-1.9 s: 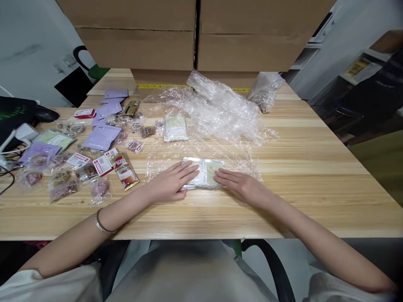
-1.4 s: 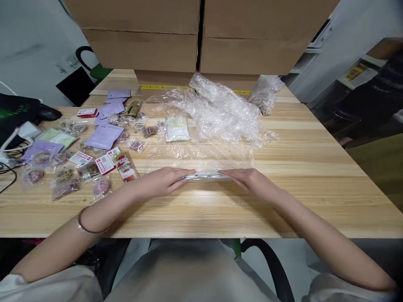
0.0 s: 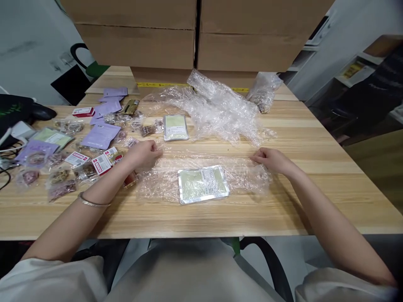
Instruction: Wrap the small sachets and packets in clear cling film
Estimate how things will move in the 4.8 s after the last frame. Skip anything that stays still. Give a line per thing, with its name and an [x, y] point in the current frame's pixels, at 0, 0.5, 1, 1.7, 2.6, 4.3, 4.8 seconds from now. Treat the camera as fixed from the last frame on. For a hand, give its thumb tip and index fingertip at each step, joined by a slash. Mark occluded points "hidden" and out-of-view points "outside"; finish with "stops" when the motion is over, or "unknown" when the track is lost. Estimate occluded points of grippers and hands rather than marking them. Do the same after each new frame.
green and silver foil sachet: [203, 185] [203, 185] [204, 165] [204, 164] [201, 164] [283, 88] [274, 85]
clear cling film sheet: [203, 177] [203, 173] [204, 165] [195, 165] [190, 163] [283, 88] [274, 85]
left hand: [163, 151]/[156, 151] [158, 190]/[169, 185] [164, 161]/[165, 159] [217, 189]/[220, 173] unknown
right hand: [251, 155]/[256, 157] [246, 185]/[234, 182] [243, 162]/[245, 161] [224, 168]/[223, 156] [205, 182]/[197, 164] [292, 92]/[285, 92] unknown

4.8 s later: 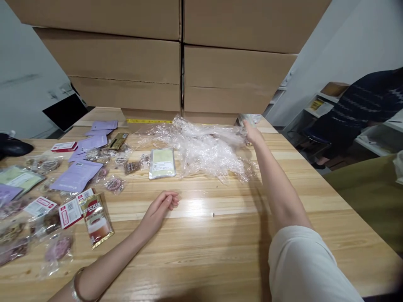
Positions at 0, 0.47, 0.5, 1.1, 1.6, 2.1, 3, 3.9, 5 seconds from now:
green and silver foil sachet: [255, 126] [246, 123] stops
red and gold coffee sachet: [97, 221] [97, 221] [97, 221] [97, 221] [97, 221] [97, 221] [97, 221] [98, 207] [174, 233]
clear cling film sheet: [255, 126] [246, 123] stops
clear cling film sheet: hidden [202, 150] [199, 151] [193, 243] [192, 265] [206, 238] [195, 242] [181, 241] [177, 234]
left hand: [174, 196]/[178, 197] [178, 204]/[180, 200] [177, 205]/[180, 198] [171, 217]/[175, 211] [177, 209]/[182, 214] [142, 198]/[144, 205] [139, 181]/[140, 191] [110, 207]/[95, 200] [117, 186]/[115, 177]

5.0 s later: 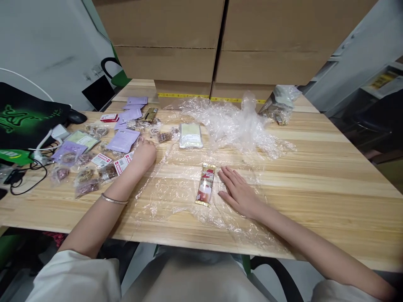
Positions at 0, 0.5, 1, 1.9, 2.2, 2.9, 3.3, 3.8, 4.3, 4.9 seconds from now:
red and gold coffee sachet: [205, 185] [205, 185] [205, 185] [205, 185] [205, 185] [205, 185] [215, 185] [211, 179] [214, 178] [217, 191]
clear cling film sheet: [205, 191] [205, 191] [205, 191] [204, 196] [236, 197] [237, 202] [236, 207] [220, 209] [215, 195] [216, 201]
left hand: [152, 151]/[149, 144] [184, 171]/[197, 149] [176, 166]/[165, 158] [198, 165]/[192, 159] [259, 201]/[256, 178] [221, 216]/[231, 196] [213, 194]/[205, 185] [192, 193]/[188, 184] [183, 176]/[185, 179] [198, 192]/[193, 180]
right hand: [219, 193]/[217, 171] [224, 188]/[219, 169] [259, 184]/[257, 172] [220, 201]/[211, 183] [263, 162]/[249, 160] [224, 177]/[219, 162] [231, 175]/[225, 166] [229, 176]/[230, 176] [245, 173]/[244, 178] [246, 184]/[241, 179]

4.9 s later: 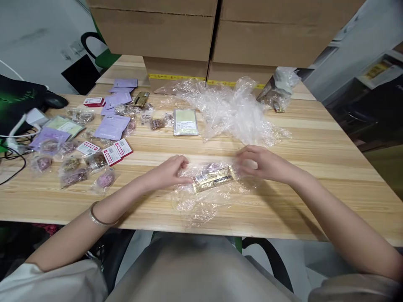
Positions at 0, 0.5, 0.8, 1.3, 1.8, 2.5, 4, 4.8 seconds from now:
red and gold coffee sachet: [213, 178] [209, 173] [206, 175] [208, 176] [207, 173] [195, 172] [200, 172] [245, 148]
clear cling film sheet: [211, 189] [208, 175] [207, 177] [209, 177] [198, 170] [189, 170] [198, 171] [243, 149]
crumpled clear cling film piece: hidden hidden [248, 123] [252, 139] [285, 147] stops
left hand: [193, 180]/[188, 168] [180, 174]/[186, 177] [182, 189]/[181, 186] [218, 199]/[226, 181] [219, 189]/[215, 171] [199, 173]/[213, 161] [200, 199]/[204, 164] [208, 159]/[206, 149]
right hand: [242, 171]/[237, 166] [238, 170]/[239, 176] [246, 182]/[242, 181] [244, 183]/[256, 184] [236, 183]/[220, 179] [233, 160]/[229, 143] [204, 190]/[195, 171] [250, 153]/[250, 155]

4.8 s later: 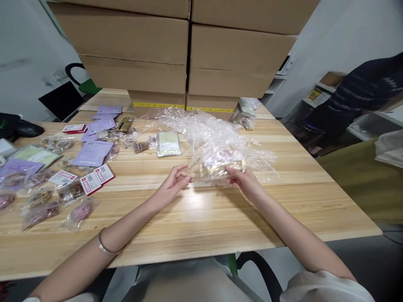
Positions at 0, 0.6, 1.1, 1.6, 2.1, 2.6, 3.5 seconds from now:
red and gold coffee sachet: [220, 167] [242, 113] stops
clear cling film sheet: [220, 167] [242, 113] stops
clear cling film sheet: hidden hidden hidden [204, 150] [184, 169] [186, 201] [178, 200]
crumpled clear cling film piece: [257, 164] [257, 164] [257, 164] [231, 205] [230, 235] [243, 189] [242, 173]
left hand: [190, 179]/[188, 169] [183, 169]/[184, 168] [186, 173]/[187, 173] [187, 180]/[180, 159] [172, 166]/[172, 163] [178, 181]/[181, 174] [172, 201]/[170, 204]
right hand: [227, 170]/[228, 171] [253, 101]/[251, 103] [240, 113]/[249, 108] [203, 146]/[203, 152] [204, 178]/[212, 152] [227, 159]/[233, 149] [205, 178]/[207, 165]

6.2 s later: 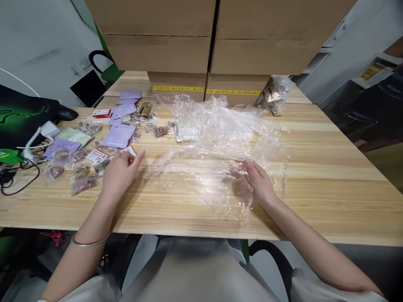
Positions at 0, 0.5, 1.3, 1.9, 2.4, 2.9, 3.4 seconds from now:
clear cling film sheet: [205, 178] [205, 180] [199, 196] [185, 187] [185, 199] [189, 196] [193, 194]
left hand: [147, 154]/[139, 163] [171, 164]/[164, 170] [156, 183]/[159, 169] [138, 196]/[132, 186] [174, 191]/[180, 172] [173, 182]/[178, 166] [131, 167]/[125, 153]
right hand: [244, 160]/[235, 164] [244, 161]/[244, 178] unknown

